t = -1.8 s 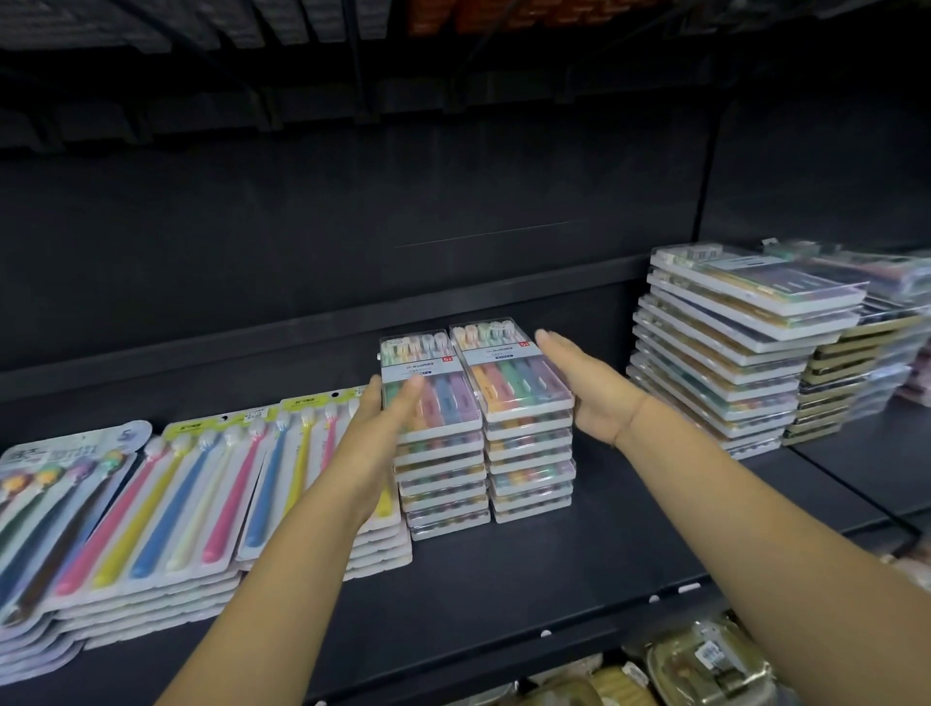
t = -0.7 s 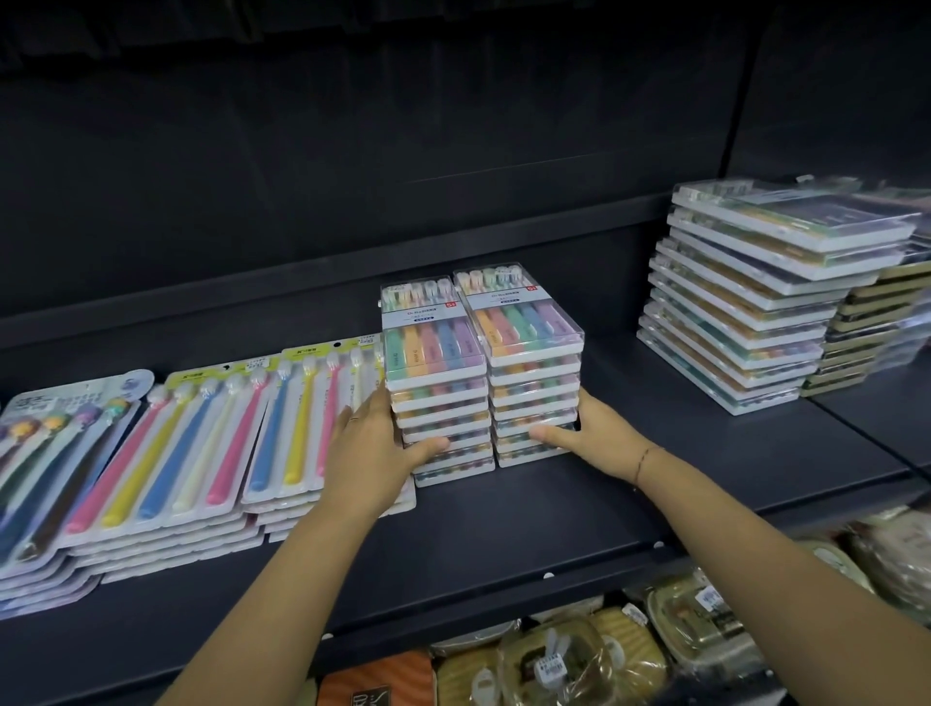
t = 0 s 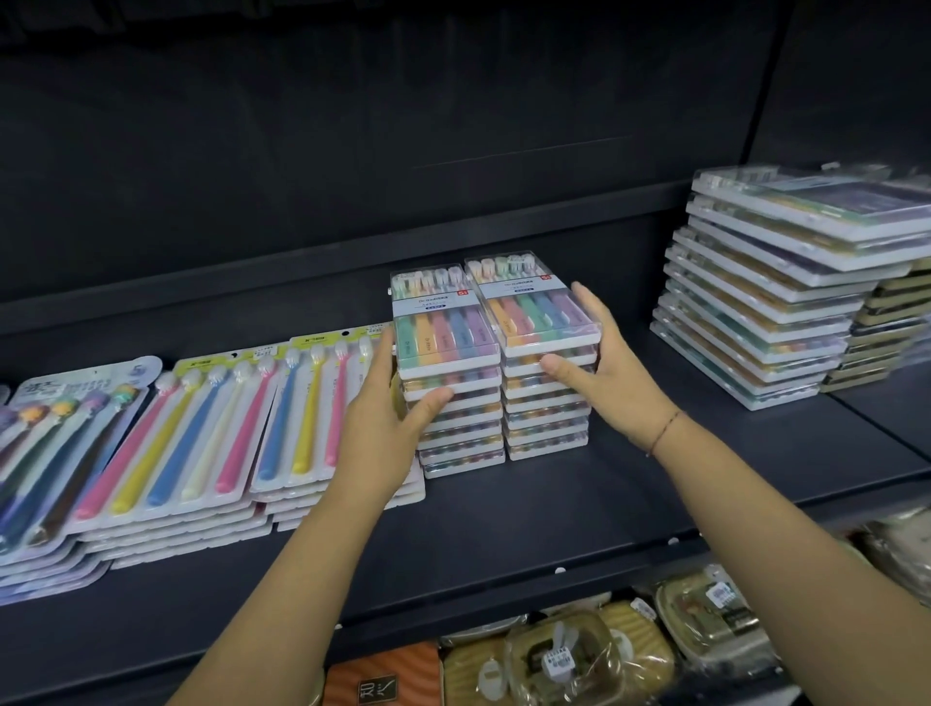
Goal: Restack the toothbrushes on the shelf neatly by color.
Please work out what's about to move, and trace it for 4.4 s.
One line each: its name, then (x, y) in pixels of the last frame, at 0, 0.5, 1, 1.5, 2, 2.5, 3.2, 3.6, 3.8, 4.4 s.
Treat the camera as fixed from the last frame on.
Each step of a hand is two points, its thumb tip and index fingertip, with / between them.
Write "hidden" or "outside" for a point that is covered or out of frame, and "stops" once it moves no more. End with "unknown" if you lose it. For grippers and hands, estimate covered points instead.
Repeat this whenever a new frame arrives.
bunch of pastel toothbrush boxes: (812, 223) (812, 223) (812, 223) (812, 223) (812, 223) (812, 223) (822, 222) (847, 221) (844, 222) (800, 229)
left hand: (446, 388)/(397, 324) (453, 403)/(403, 326) (466, 424)/(408, 336) (465, 422)/(408, 361) (463, 441)/(392, 355) (743, 321)/(673, 284) (748, 217)/(788, 268) (770, 208)/(843, 280) (764, 228)/(882, 294) (736, 222)/(798, 284)
right hand: (541, 362)/(574, 287) (534, 385)/(569, 288) (532, 402)/(552, 332) (533, 414)/(545, 366) (534, 442)/(550, 368) (898, 251)/outside (907, 271)/(879, 281) (909, 152)/(866, 175) (845, 189)/(822, 202) (802, 201)/(781, 237)

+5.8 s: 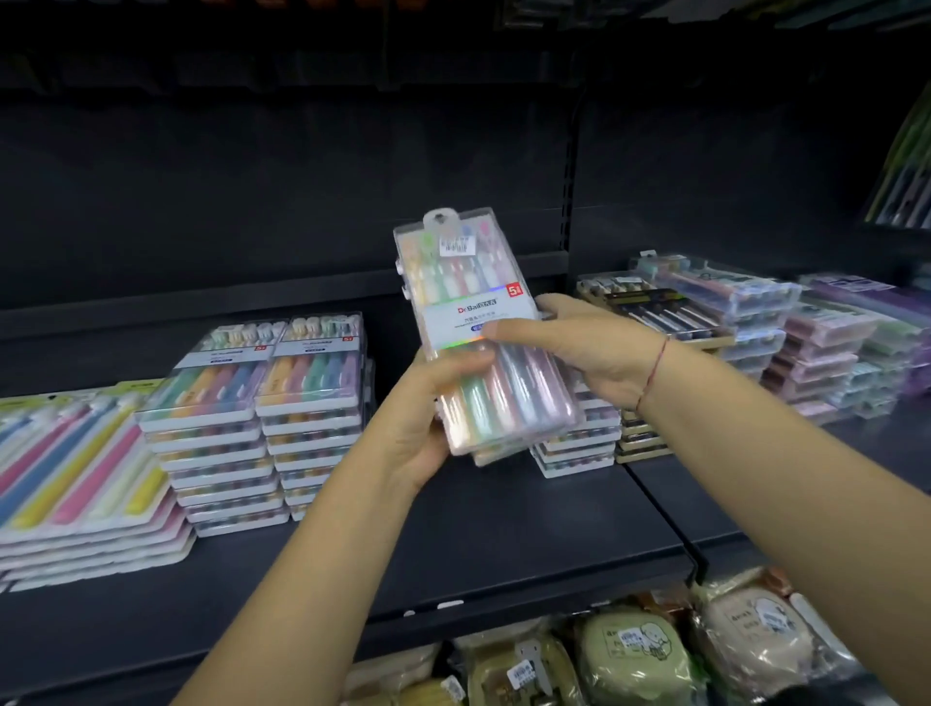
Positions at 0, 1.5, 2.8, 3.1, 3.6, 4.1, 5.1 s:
bunch of pastel toothbrush boxes: (484, 338) (445, 425) (414, 431) (413, 429) (412, 428) (416, 462) (416, 462)
bunch of pastel toothbrush boxes: (594, 396) (594, 396) (594, 396) (594, 396) (594, 396) (561, 375) (556, 383)
left hand: (496, 368)/(499, 328) (396, 432)/(378, 404) (329, 414)/(288, 363) (439, 549)/(436, 489) (433, 552)/(432, 489) (532, 394)/(544, 412) (557, 392)/(557, 399)
right hand: (481, 334)/(489, 323) (439, 419)/(433, 436) (423, 500)/(437, 400) (444, 388)/(421, 395) (444, 376)/(418, 391) (618, 440)/(629, 410) (595, 391)/(574, 390)

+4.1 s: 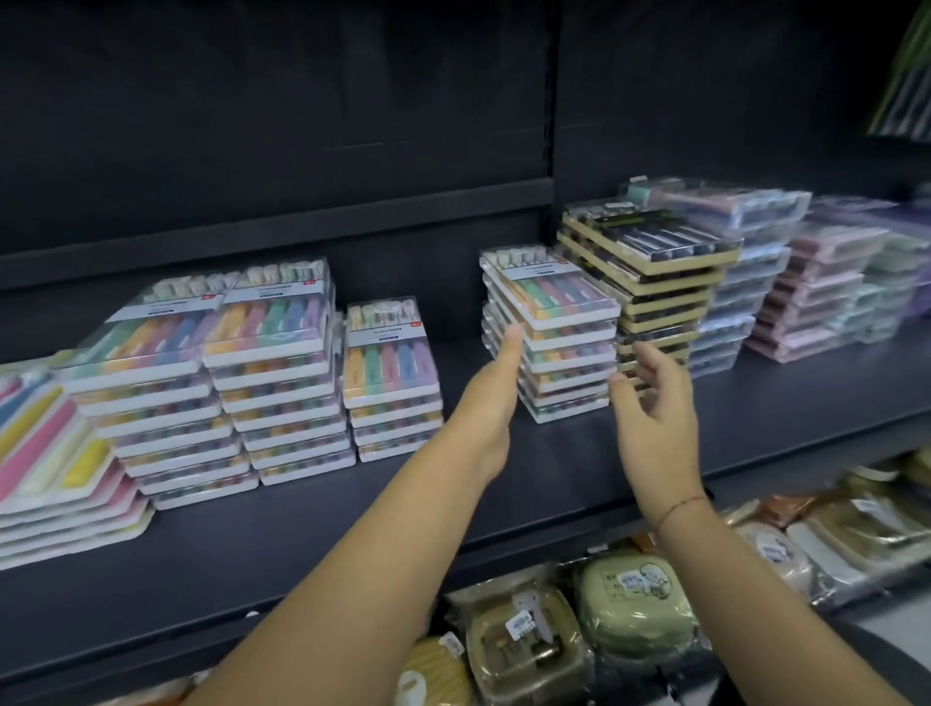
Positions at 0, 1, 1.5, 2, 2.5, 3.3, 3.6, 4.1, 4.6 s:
bunch of pastel toothbrush boxes: (550, 309) (543, 314) (411, 316) (386, 316) (383, 311) stops
small bunch of pastel toothbrush boxes: (560, 393) (560, 393) (560, 393) (560, 393) (560, 393) (560, 393) (549, 352) (534, 357) (484, 369)
left hand: (519, 326)/(534, 349) (547, 321)/(547, 329) (303, 337)/(256, 296) (300, 367)/(260, 321) (303, 369)/(257, 317) (386, 389)/(374, 332) (566, 388)/(525, 335) (573, 408)/(517, 347) (366, 358)/(325, 306)
right hand: (615, 371)/(627, 339) (590, 314)/(565, 319) (428, 294)/(407, 301) (389, 286)/(392, 312) (359, 380)/(409, 291) (577, 356)/(573, 346) (581, 393)/(600, 364) (563, 360)/(544, 361) (494, 355)/(485, 354)

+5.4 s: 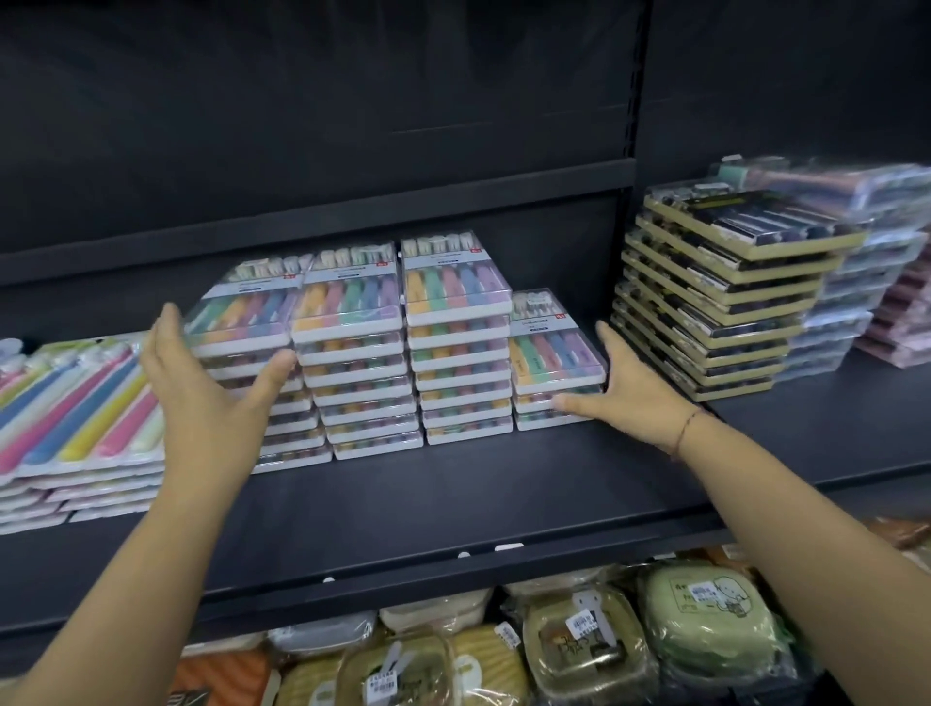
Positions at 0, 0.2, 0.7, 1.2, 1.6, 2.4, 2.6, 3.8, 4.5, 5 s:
bunch of pastel toothbrush boxes: (455, 294) (455, 294) (447, 279) (564, 298) (539, 315) (556, 342) stops
small bunch of pastel toothbrush boxes: (554, 360) (558, 392) stops
pair of pastel toothbrush boxes: hidden hidden hidden hidden hidden (304, 297) (303, 299) (519, 297) (500, 291) (507, 287)
left hand: (285, 351)/(171, 304) (247, 331)/(156, 306) (253, 336)/(163, 304) (243, 339)/(163, 302) (233, 336)/(165, 302) (199, 327)/(185, 309) (259, 349)/(193, 293) (468, 354)/(436, 322) (457, 349)/(432, 302) (527, 358)/(498, 269)
right hand: (544, 399)/(590, 320) (522, 278)/(525, 281) (466, 256)/(464, 277) (595, 298)/(585, 291) (565, 305)/(558, 308) (336, 342)/(349, 258) (362, 324)/(365, 280) (589, 275)/(582, 273) (560, 257)/(586, 234) (545, 375)/(599, 279)

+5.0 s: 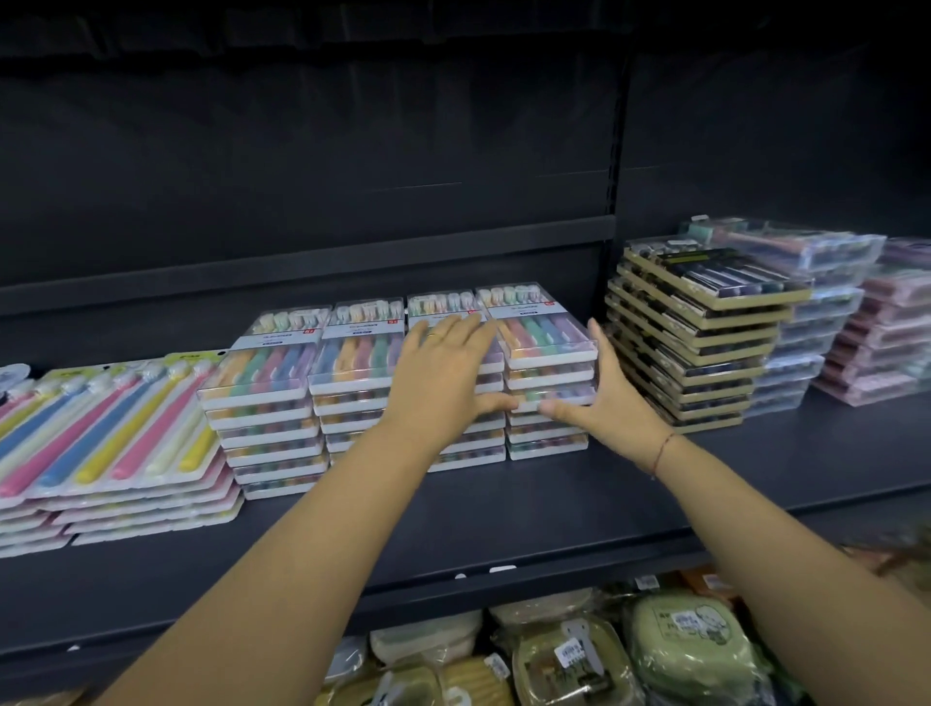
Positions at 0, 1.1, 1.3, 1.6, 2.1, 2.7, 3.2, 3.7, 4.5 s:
bunch of black and gold toothbrush boxes: (713, 291) (713, 291) (713, 291) (713, 291) (713, 291) (713, 291) (716, 287) (711, 287) (725, 311)
left hand: (520, 392)/(495, 310) (352, 344)/(288, 298) (193, 347)/(231, 371) (250, 349)/(221, 362) (273, 382)/(217, 359) (613, 262)/(589, 265) (693, 269)/(736, 308) (721, 280)/(733, 295) (767, 315)/(760, 316)
right hand: (537, 407)/(585, 321) (563, 369)/(592, 321) (574, 321)/(568, 307) (571, 313)/(558, 310) (534, 354)/(561, 310) (799, 309)/(793, 318) (787, 329)/(758, 336) (782, 277)/(738, 307) (837, 293)/(744, 318)

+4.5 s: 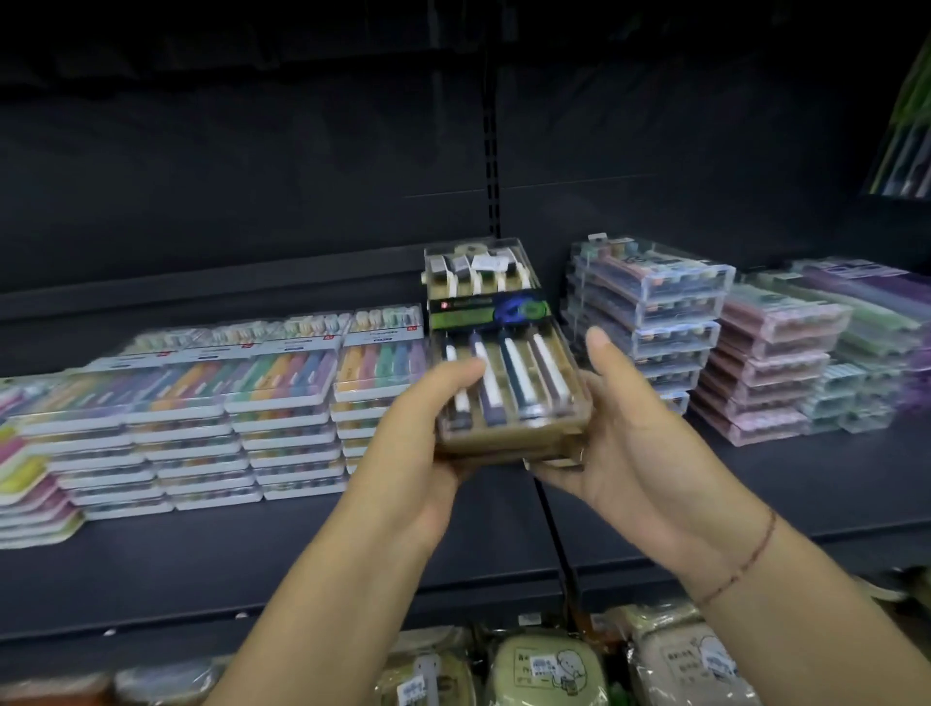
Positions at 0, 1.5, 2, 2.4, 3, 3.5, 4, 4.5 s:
bunch of black and gold toothbrush boxes: (502, 354) (490, 451) (482, 419) (480, 411) (480, 406) (477, 404) stops
left hand: (498, 366)/(505, 366) (467, 531)/(443, 469) (458, 474)/(435, 466) (453, 477)/(435, 474) (460, 462)/(440, 472) (449, 439)/(438, 480) (450, 439)/(445, 461) (487, 491)/(486, 451)
right hand: (578, 344)/(508, 364) (509, 523)/(520, 494) (500, 475)/(522, 471) (497, 470)/(520, 473) (496, 463)/(518, 476) (498, 439)/(514, 473) (517, 424)/(529, 442) (531, 444)/(518, 433)

